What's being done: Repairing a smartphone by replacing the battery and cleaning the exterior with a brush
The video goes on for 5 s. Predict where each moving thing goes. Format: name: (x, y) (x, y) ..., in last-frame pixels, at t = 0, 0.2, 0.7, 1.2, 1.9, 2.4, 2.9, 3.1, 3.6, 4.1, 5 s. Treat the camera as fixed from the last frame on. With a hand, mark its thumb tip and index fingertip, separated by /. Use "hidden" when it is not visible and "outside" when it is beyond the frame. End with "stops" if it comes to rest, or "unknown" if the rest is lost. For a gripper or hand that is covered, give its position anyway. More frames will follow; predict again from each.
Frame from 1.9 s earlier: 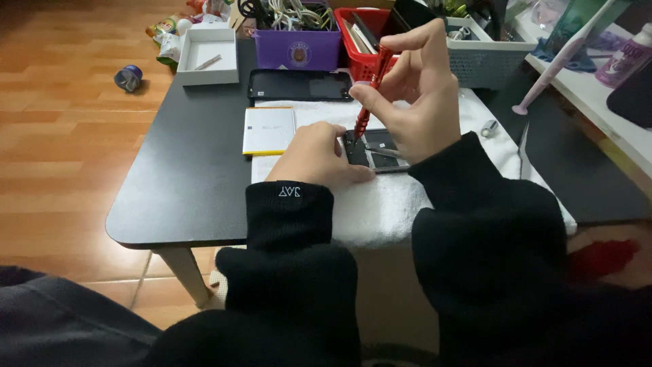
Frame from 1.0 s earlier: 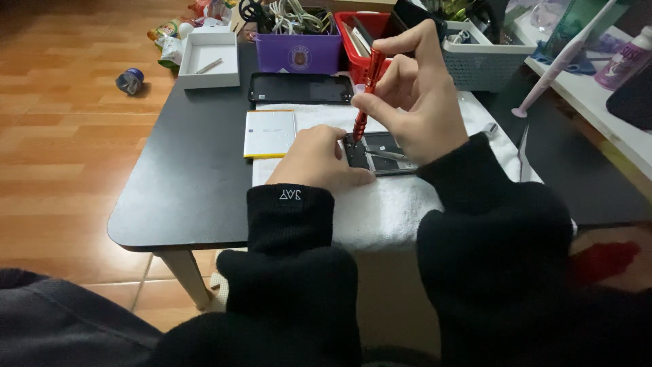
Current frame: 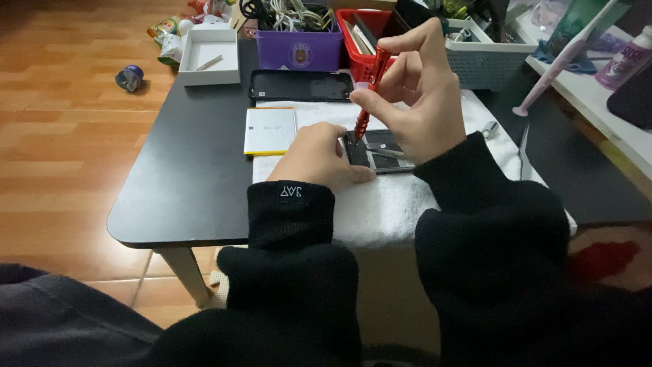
right hand: (352, 95)/(387, 50) (365, 91)/(373, 47) (350, 94)/(382, 50) (361, 94)/(367, 49) (349, 96)/(378, 51) (357, 101)/(378, 49) (353, 92)/(370, 50) (363, 93)/(369, 52) (352, 96)/(372, 52) (364, 97)/(372, 48) (349, 101)/(370, 51)

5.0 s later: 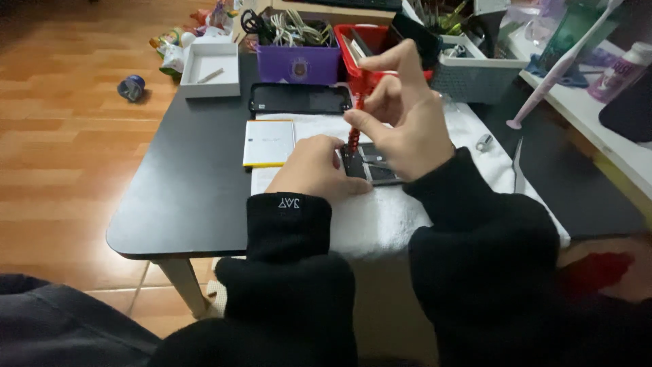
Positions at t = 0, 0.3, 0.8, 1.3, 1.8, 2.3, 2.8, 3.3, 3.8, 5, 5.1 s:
red precision screwdriver: (358, 112) (353, 113) (510, 57) (487, 75) (485, 74) (487, 72) (461, 68) (399, 115) (391, 122) stops
left hand: (367, 187)/(348, 176) (363, 188)/(342, 178) (369, 187)/(343, 175) (370, 186)/(348, 174) (366, 187)/(344, 175) (370, 186)/(348, 175) (365, 176)/(349, 174) (323, 168)/(338, 167) (338, 161)/(337, 169) (343, 165)/(341, 172) (343, 165)/(343, 174)
right hand: (346, 116)/(366, 69) (342, 113)/(361, 75) (531, 37)/(575, 33) (491, 62)/(524, 48) (484, 66)/(518, 53) (495, 58)/(529, 52) (482, 50)/(520, 37) (411, 98)/(430, 81) (396, 106)/(417, 90) (395, 106)/(417, 85) (394, 106)/(417, 85)

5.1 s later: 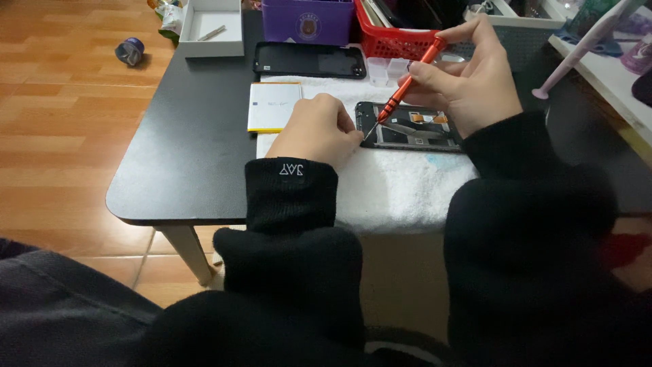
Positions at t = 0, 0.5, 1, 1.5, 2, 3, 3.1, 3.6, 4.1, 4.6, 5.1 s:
red precision screwdriver: (407, 86) (387, 78) (392, 73) (388, 70) (390, 71) (385, 72) (384, 72) (383, 74) stops
left hand: (353, 133)/(353, 143) (346, 134)/(350, 140) (342, 131)/(357, 116) (347, 135)/(358, 118) (365, 138)/(364, 110) (394, 150)/(367, 125) (394, 151)/(365, 127) (392, 151)/(361, 135) stops
right hand: (413, 66)/(441, 42) (384, 82)/(404, 28) (364, 79)/(412, 20) (381, 66)/(407, 21) (393, 68)/(412, 24) (386, 71)/(403, 19) (383, 73)/(405, 20) (362, 72)/(404, 20) (370, 71)/(402, 22) (380, 71)/(399, 24) (358, 76)/(403, 24)

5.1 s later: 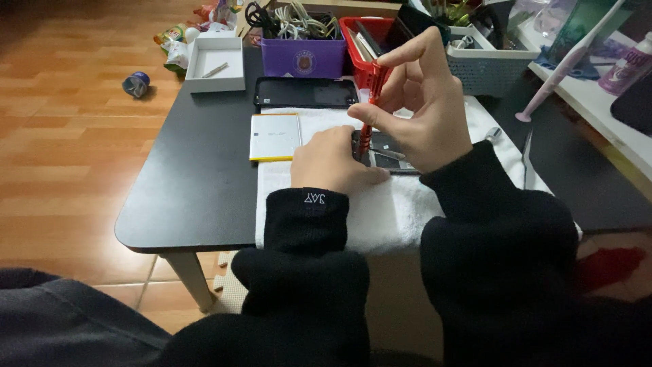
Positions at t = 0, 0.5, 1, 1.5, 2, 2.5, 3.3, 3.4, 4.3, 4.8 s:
red precision screwdriver: (372, 112) (368, 106) (368, 107) (370, 108) (368, 108) (364, 107) (374, 110) (373, 109) (358, 108) (382, 95)
left hand: (385, 175)/(353, 160) (386, 174)/(357, 159) (385, 174)/(356, 163) (387, 174)/(357, 161) (386, 175)/(358, 159) (388, 174)/(356, 154) (385, 177)/(356, 158) (386, 175)/(357, 157) (384, 173)/(358, 157) (392, 172)/(353, 146)
right hand: (348, 110)/(386, 66) (365, 106)/(379, 66) (353, 102)/(380, 62) (360, 100)/(384, 65) (360, 108)/(379, 66) (356, 106)/(372, 65) (366, 121)/(382, 68) (363, 119)/(376, 63) (349, 119)/(357, 65) (368, 97)/(386, 41)

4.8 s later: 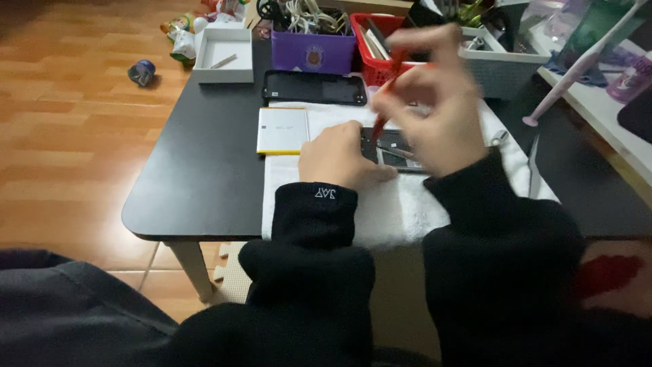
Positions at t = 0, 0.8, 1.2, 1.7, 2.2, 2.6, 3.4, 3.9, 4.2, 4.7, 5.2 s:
red precision screwdriver: (388, 99) (516, 128) (486, 150) (482, 146) (482, 146) (482, 146) (482, 146) (482, 146) (482, 146) hidden hidden
white battery with yellow edges: (282, 131) (282, 131) (282, 131) (282, 131) (282, 131) (283, 137) (406, 85) (436, 87) (446, 79) (441, 77) (452, 84)
opened black smartphone body: (406, 152) (455, 155) (444, 162) (430, 158) (417, 162) stops
left hand: (394, 174)/(356, 148) (424, 178)/(372, 139) (404, 193)/(358, 152) (416, 192)/(360, 155) (380, 134)/(332, 107) (303, 146)/(255, 127) (358, 71)/(377, 79) (389, 81)/(402, 75) (392, 79)/(406, 73) (394, 81)/(393, 60) (411, 91)/(411, 103)
right hand: (373, 100)/(393, 46) (514, 126)/(535, 137) (477, 149)/(477, 145) (538, 108)/(538, 85) (521, 94)/(516, 94) (519, 98)/(517, 103) (440, 65)/(414, 76) (453, 88)/(450, 62) (457, 78)/(454, 54) (460, 79)/(457, 79) (475, 71)/(461, 37)

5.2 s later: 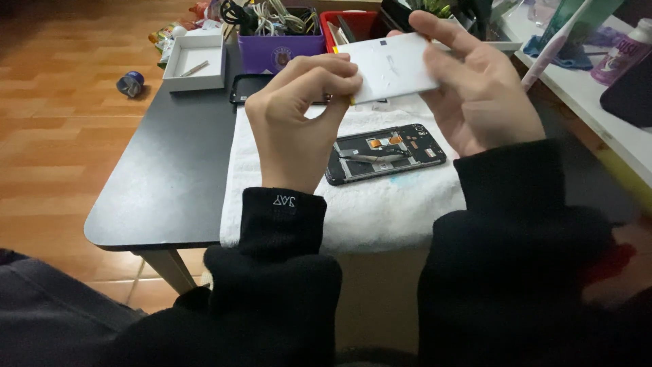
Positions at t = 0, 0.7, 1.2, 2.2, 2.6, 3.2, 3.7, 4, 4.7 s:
white battery with yellow edges: (387, 68) (393, 132) (376, 144) (367, 149) (367, 150) (368, 150) (377, 149) (372, 146) (387, 144)
left hand: (357, 78)/(356, 91) (354, 170)/(323, 115) (345, 188)/(326, 128) (349, 183)/(347, 141) (358, 173)/(345, 145) (365, 162)/(354, 144) (357, 155)/(362, 159) (381, 148)/(379, 148) (396, 149)/(376, 141)
right hand: (428, 54)/(415, 19) (416, 123)/(422, 124) (394, 143)/(406, 132) (385, 151)/(395, 136) (379, 152)/(383, 140) (392, 140)/(401, 168) (392, 146)/(416, 182) (392, 136)/(415, 176) (392, 100)/(388, 92)

